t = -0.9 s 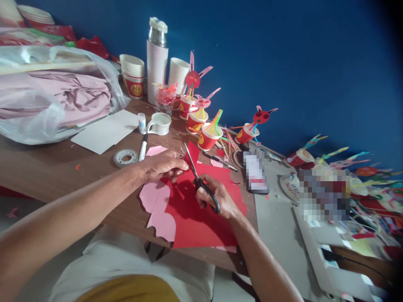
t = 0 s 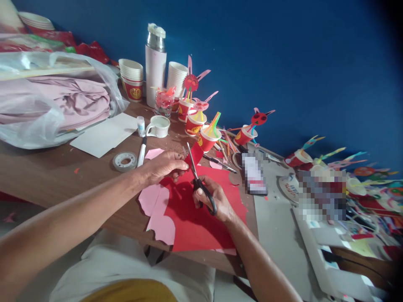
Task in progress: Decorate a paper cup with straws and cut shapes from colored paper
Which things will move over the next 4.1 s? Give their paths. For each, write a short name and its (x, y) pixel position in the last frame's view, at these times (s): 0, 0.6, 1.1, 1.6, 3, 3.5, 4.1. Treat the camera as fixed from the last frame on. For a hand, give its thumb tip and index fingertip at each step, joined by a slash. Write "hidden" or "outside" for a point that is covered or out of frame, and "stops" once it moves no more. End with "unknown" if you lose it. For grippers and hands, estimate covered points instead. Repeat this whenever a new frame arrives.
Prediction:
left hand: (188, 167)/(186, 169) (188, 168)/(185, 169) (187, 170)/(186, 170) (186, 170)/(186, 170) (186, 167)/(186, 167) (185, 167)/(184, 168) (182, 146)/(185, 158)

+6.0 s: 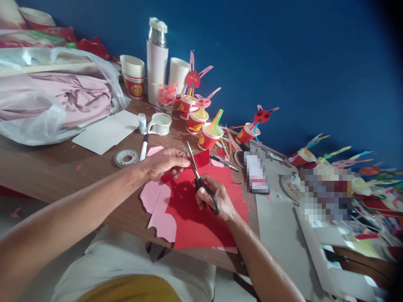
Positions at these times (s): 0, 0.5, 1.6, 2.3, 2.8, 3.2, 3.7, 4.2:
small red paper piece: (201, 159) (200, 161) (202, 162) (201, 166) (201, 166) (204, 164) (202, 166) (201, 168)

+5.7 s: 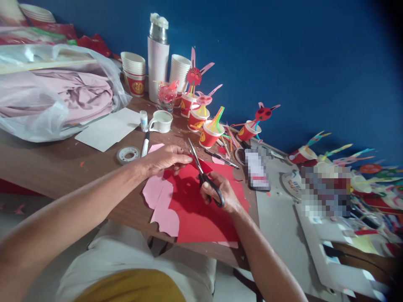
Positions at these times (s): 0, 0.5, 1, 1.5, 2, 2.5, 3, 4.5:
small red paper piece: (201, 166) (203, 165) (200, 166) (199, 167) (198, 167) (202, 164) (198, 166) (196, 160)

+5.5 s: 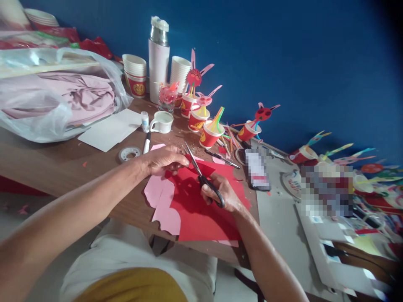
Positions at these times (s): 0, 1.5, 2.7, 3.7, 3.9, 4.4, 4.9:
left hand: (189, 164)/(191, 164) (191, 159)/(189, 160) (189, 161)/(186, 161) (187, 165)/(184, 164) (188, 163)/(184, 164) (192, 157)/(189, 160) (189, 158)/(186, 159)

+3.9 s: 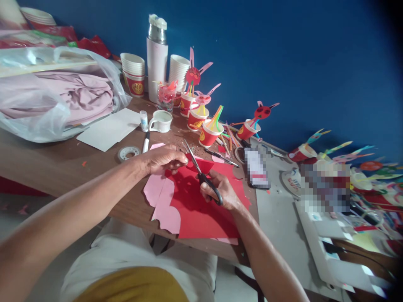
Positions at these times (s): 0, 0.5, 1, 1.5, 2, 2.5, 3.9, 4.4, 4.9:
black-handled scissors: (201, 176) (203, 173) (202, 175) (202, 175) (201, 176) (202, 177) (203, 175) (208, 166) (211, 163)
small red paper piece: (191, 160) (193, 156) (191, 158) (190, 158) (189, 158) (189, 159) (187, 157) (188, 149) (187, 148)
left hand: (188, 162)/(183, 163) (192, 156)/(189, 159) (189, 157)/(185, 158) (188, 158)/(187, 159) (188, 160)/(189, 162) (188, 162)/(188, 164) (186, 158)/(182, 159) (187, 151)/(182, 157) (186, 147)/(181, 155)
right hand: (200, 183)/(203, 182) (202, 180)/(204, 180) (200, 182)/(204, 182) (201, 182)/(202, 181) (201, 183)/(202, 183) (202, 184)/(204, 185) (201, 182)/(204, 181) (211, 176)/(210, 167) (216, 173)/(213, 162)

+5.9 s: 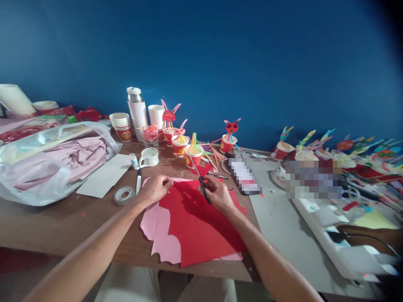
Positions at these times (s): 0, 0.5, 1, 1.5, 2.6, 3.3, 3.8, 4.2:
black-handled scissors: (201, 181) (200, 178) (187, 187) (197, 192) (193, 187) (196, 182) (193, 185) (193, 186)
small red paper piece: (174, 184) (177, 183) (179, 182) (178, 177) (175, 181) (183, 166) (177, 169) (178, 169)
left hand: (174, 182)/(174, 186) (171, 176)/(172, 178) (179, 182)/(180, 182) (173, 178)/(172, 177) (172, 180)/(170, 177) (182, 164)/(179, 163) (179, 168)/(179, 168) (181, 174)/(184, 171)
right hand: (199, 187)/(200, 180) (200, 187)/(200, 179) (189, 198)/(188, 190) (194, 200)/(194, 183) (192, 198)/(191, 190) (198, 189)/(194, 187) (194, 193)/(192, 190) (193, 194)/(191, 192)

